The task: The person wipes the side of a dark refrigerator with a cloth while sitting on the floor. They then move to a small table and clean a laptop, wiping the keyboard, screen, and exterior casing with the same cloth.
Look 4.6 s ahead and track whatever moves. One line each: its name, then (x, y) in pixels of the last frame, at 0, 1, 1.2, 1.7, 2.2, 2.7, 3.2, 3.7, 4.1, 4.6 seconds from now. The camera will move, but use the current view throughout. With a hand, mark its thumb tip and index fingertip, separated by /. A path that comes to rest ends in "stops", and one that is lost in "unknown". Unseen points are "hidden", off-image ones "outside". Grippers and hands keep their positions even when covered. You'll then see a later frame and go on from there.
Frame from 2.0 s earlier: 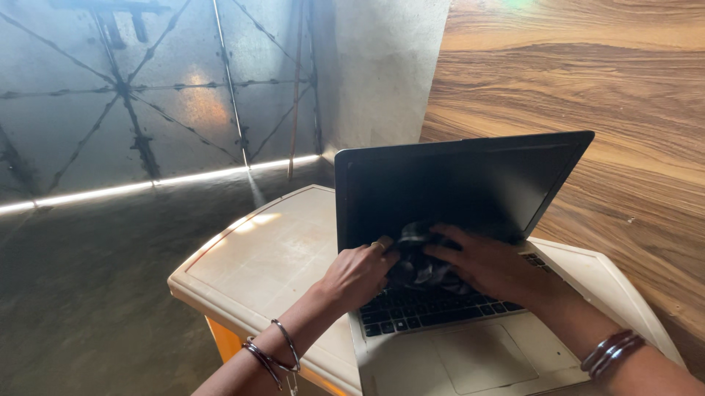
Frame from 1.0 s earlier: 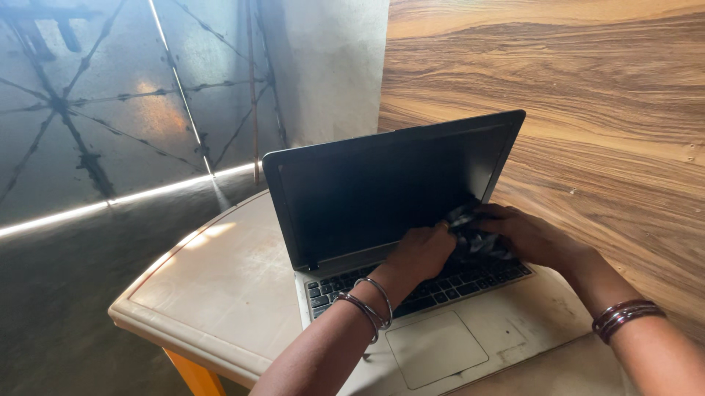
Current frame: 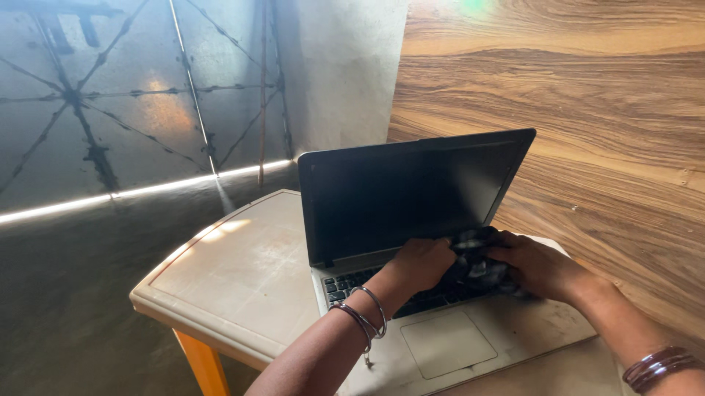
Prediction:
dark checked cloth: (479, 260) (368, 269) (361, 273) (396, 281) (454, 272) (514, 275) (536, 280) (527, 295) (487, 308) (425, 310)
left hand: (440, 263)/(445, 263) (330, 273)/(335, 274) (319, 288)/(325, 286) (354, 298)/(352, 299) (411, 297)/(414, 295) (469, 297)/(472, 295) (489, 303)/(491, 300) (478, 311)/(479, 309) (439, 332)/(437, 324) (379, 339)/(382, 324)
right hand: (514, 271)/(479, 254) (403, 274)/(373, 259) (395, 272)/(357, 263) (438, 278)/(391, 271) (492, 274)/(447, 265) (560, 290)/(505, 270) (584, 302)/(537, 275) (568, 325)/(535, 292) (543, 336)/(493, 307) (477, 332)/(430, 304)

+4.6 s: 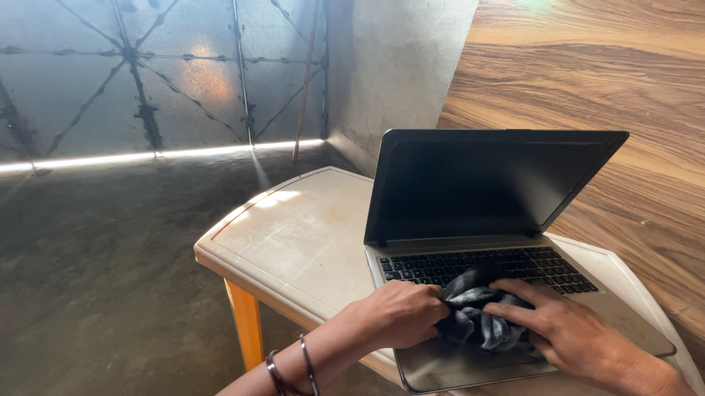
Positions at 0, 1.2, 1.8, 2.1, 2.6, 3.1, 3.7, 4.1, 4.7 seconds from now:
dark checked cloth: (480, 314) (496, 347) (562, 334) (577, 327) (594, 303) (566, 272) (507, 247) (456, 255) (395, 260)
left hand: (434, 335)/(437, 321) (452, 370)/(440, 369) (509, 357)/(514, 353) (542, 342)/(535, 345) (553, 317)/(552, 315) (532, 280)/(530, 282) (479, 247)/(473, 247) (419, 254)/(420, 258) (358, 264)/(361, 266)
right hand: (530, 344)/(483, 308) outside/(505, 353) (605, 367)/(559, 335) (637, 353)/(578, 326) (634, 331)/(594, 295) (606, 294)/(560, 263) (534, 262)/(503, 236) (489, 264)/(460, 245) (440, 277)/(401, 251)

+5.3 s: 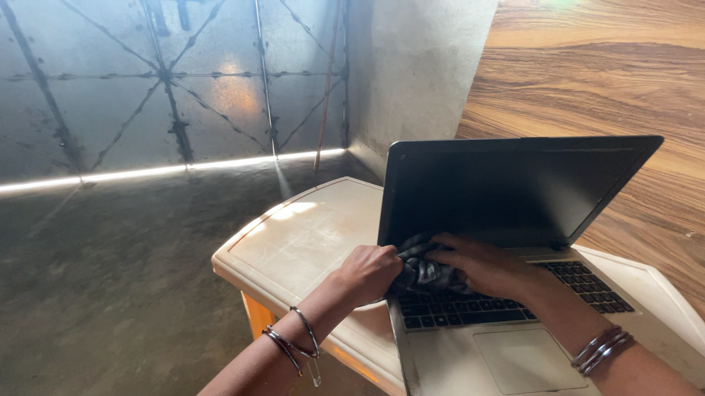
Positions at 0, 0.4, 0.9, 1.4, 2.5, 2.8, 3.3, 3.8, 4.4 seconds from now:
dark checked cloth: (426, 268) (465, 261) (518, 253) (573, 250) (545, 279) (502, 279) (458, 287) (459, 287) (529, 280)
left hand: (383, 272)/(387, 274) (423, 268)/(425, 271) (473, 267)/(477, 268) (536, 269)/(542, 267) (484, 289)/(490, 284) (446, 281)/(450, 283) (412, 284)/(413, 288) (411, 294)/(410, 296) (480, 296)/(480, 297)
right hand: (469, 277)/(423, 255) (513, 270)/(466, 251) (560, 268)/(512, 245) (605, 270)/(559, 241) (605, 300)/(551, 267) (554, 296)/(506, 269) (521, 297)/(465, 272) (519, 304)/(454, 275) (588, 294)/(529, 272)

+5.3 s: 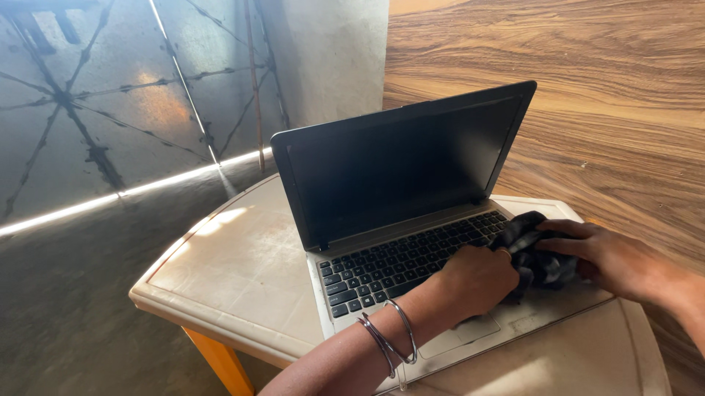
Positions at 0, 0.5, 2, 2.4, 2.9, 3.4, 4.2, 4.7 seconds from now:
dark checked cloth: (535, 254) (526, 266) (428, 304) (476, 295) (526, 276) (535, 250) (475, 205) (432, 219)
left hand: (490, 282)/(492, 279) (477, 283)/(477, 284) (377, 336)/(372, 331) (424, 322)/(416, 321) (475, 299)/(469, 299) (489, 273)/(488, 270) (440, 226)/(441, 226) (394, 235)/(397, 235)
right hand: (576, 259)/(541, 250) (589, 290)/(535, 260) (485, 314)/(434, 297) (528, 313)/(479, 290) (580, 292)/(525, 271) (596, 269)/(544, 245) (503, 214)/(469, 194) (458, 227)/(432, 207)

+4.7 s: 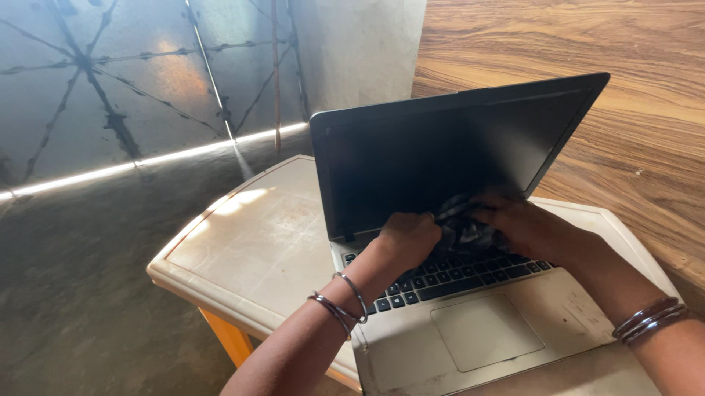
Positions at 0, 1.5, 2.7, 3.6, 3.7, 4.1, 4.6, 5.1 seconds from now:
dark checked cloth: (465, 227) (443, 284) (583, 285) (463, 358) (455, 361) (396, 352) (368, 270) (368, 259)
left hand: (420, 241)/(423, 241) (386, 301)/(387, 303) (523, 310)/(518, 308) (402, 394)/(396, 386) outside/(387, 391) (328, 390)/(335, 375) (326, 313)/(333, 288) (335, 277)/(335, 273)
right hand: (496, 239)/(467, 213) (500, 282)/(443, 267) (650, 309)/(585, 271) (553, 381)/(482, 344) (550, 390)/(475, 347) (484, 365)/(413, 335) (431, 269)/(376, 257) (412, 267)/(368, 242)

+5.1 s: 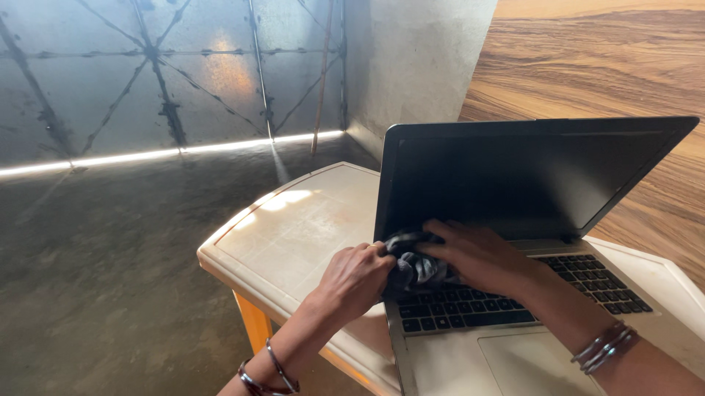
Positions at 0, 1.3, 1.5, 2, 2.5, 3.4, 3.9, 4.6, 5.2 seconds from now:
dark checked cloth: (414, 263) (577, 223) (586, 215) (668, 136) (592, 185) (586, 186) (554, 161) (462, 162) (415, 187)
left hand: (380, 276)/(381, 273) (542, 237)/(538, 239) (545, 225)/(544, 220) (618, 153)/(605, 154) (544, 189)/(535, 196) (538, 184)/(529, 189) (506, 152)/(504, 147) (404, 165)/(415, 151) (364, 193)/(371, 179)
right hand: (456, 276)/(415, 248) (592, 241)/(588, 200) (610, 233)/(612, 191) (677, 157)/(700, 147) (608, 208)/(616, 171) (602, 203)/(613, 168) (573, 182)/(591, 143) (489, 178)/(490, 142) (442, 195)/(436, 166)

